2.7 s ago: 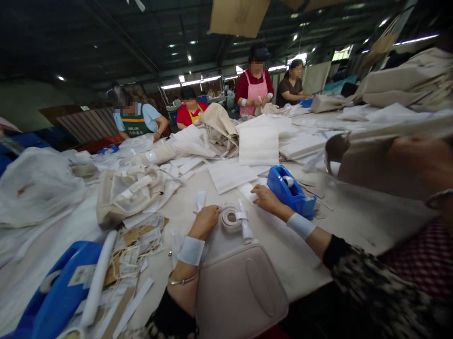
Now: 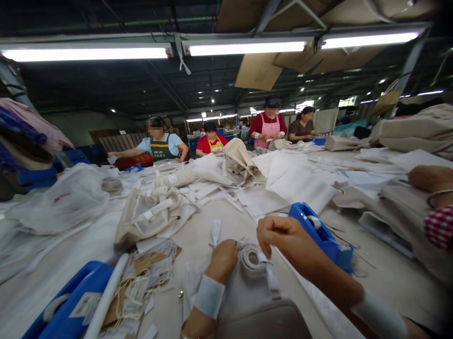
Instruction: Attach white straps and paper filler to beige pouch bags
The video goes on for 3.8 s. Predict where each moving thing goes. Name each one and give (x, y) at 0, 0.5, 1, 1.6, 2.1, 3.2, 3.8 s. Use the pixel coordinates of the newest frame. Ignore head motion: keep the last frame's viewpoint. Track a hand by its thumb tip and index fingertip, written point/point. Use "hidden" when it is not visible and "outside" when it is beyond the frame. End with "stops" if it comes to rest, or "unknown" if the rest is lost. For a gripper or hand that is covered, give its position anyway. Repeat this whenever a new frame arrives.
translucent plastic wrapping strip: (311, 292) (311, 292) (294, 297) hidden outside (307, 284) hidden
left hand: (236, 246)/(236, 251) (235, 248)/(236, 251) (236, 246)/(236, 251) (250, 249)/(255, 231) (262, 256)/(259, 256) (245, 230)/(242, 237) (233, 233)/(233, 245)
right hand: (266, 244)/(258, 251) (256, 228)/(255, 229) (256, 223)/(259, 222) (266, 236)/(268, 239) outside (275, 262)/(283, 264) (288, 248)/(299, 257)

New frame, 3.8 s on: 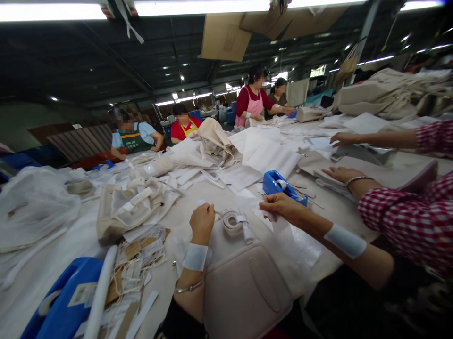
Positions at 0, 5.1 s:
beige pouch bag with rolled straps: (244, 287) (228, 275)
translucent plastic wrapping strip: (258, 212) (284, 250)
left hand: (213, 206)/(214, 216) (195, 210)/(200, 210)
right hand: (255, 206)/(265, 212) (267, 262)/(259, 252)

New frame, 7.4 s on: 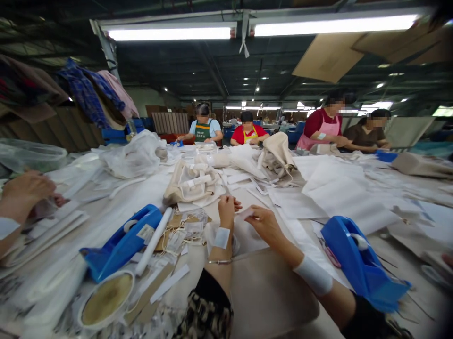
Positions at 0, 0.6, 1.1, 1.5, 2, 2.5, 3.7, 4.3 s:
translucent plastic wrapping strip: (244, 221) (254, 262) (257, 279) (260, 289) (262, 281) (262, 301) outside outside
left hand: (232, 196)/(236, 199) (254, 222)/(252, 220) (257, 226)/(253, 222) (255, 212)/(252, 214) (256, 292)/(270, 281) (258, 303)/(272, 286) (258, 303)/(268, 283) (258, 296)/(268, 278)
right hand: (248, 220)/(242, 222) (258, 273)/(249, 271) (264, 299)/(255, 294) (278, 311)/(256, 299) (272, 324)/(254, 307) outside outside outside

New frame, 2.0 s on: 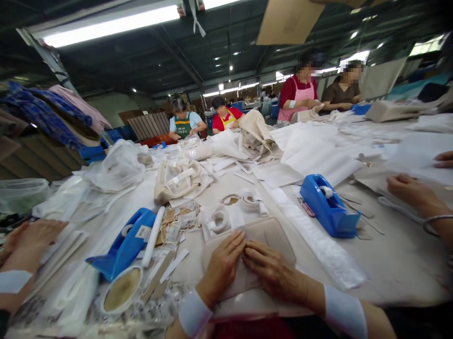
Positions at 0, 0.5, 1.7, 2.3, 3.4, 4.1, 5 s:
translucent plastic wrapping strip: (244, 243) (246, 257) (259, 312) (258, 308) (244, 264) (246, 258) (250, 258)
left hand: (240, 252)/(251, 241) (244, 260)/(252, 244) (243, 260)/(249, 243) (242, 255)/(249, 240) (234, 260)/(236, 229) (244, 263)/(235, 227) (245, 266)/(252, 252)
right hand: (254, 270)/(240, 263) (322, 318)/(300, 287) outside outside (236, 240)/(237, 246) (242, 229)/(241, 232) (244, 229)/(240, 226)

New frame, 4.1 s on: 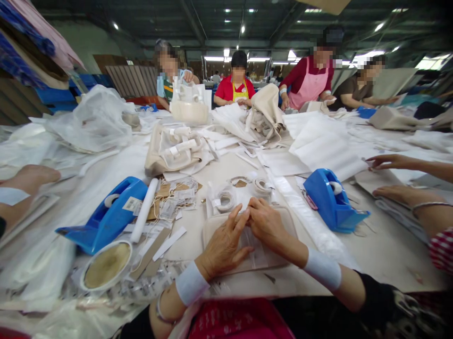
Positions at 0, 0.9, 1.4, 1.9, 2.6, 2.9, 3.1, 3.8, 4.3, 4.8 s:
left hand: (250, 249)/(248, 212) (251, 252)/(260, 239) (250, 250)/(260, 238) (251, 249)/(261, 239) (251, 249)/(259, 238) (250, 249)/(258, 237) (250, 249)/(258, 237) (251, 252)/(258, 240) (249, 251)/(255, 240) (248, 250)/(253, 235)
right hand: (249, 214)/(247, 218) (252, 215)/(247, 211) (359, 177)/(353, 171) (350, 187)/(350, 188) (357, 198)/(361, 188) (367, 193)/(376, 182) (379, 211)/(382, 204) (332, 236)/(327, 247) (244, 218)/(245, 218) (241, 220)/(241, 217)

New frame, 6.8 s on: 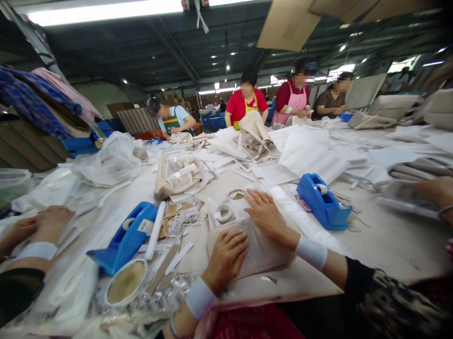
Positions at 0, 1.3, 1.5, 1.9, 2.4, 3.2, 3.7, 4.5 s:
beige pouch bag with rolled straps: (251, 245) (243, 206) (241, 201) (242, 200) (245, 199) (243, 202) (245, 235) (241, 232)
translucent plastic wrapping strip: (251, 245) (253, 205) (250, 200) (251, 199) (252, 198) (250, 202) (250, 229) (244, 229)
left hand: (246, 251)/(252, 245) (210, 215)/(210, 214) (232, 224)/(225, 217) (249, 216)/(247, 212) (247, 211)/(249, 205) (246, 215)/(246, 217) (256, 259)/(256, 248) (248, 254)/(246, 251)
right hand: (247, 209)/(246, 197) (258, 200)/(256, 192) (256, 195)/(254, 191) (256, 194)/(255, 192) (258, 194)/(255, 191) (258, 199)/(256, 193) (270, 247)/(258, 225) (260, 247)/(252, 224)

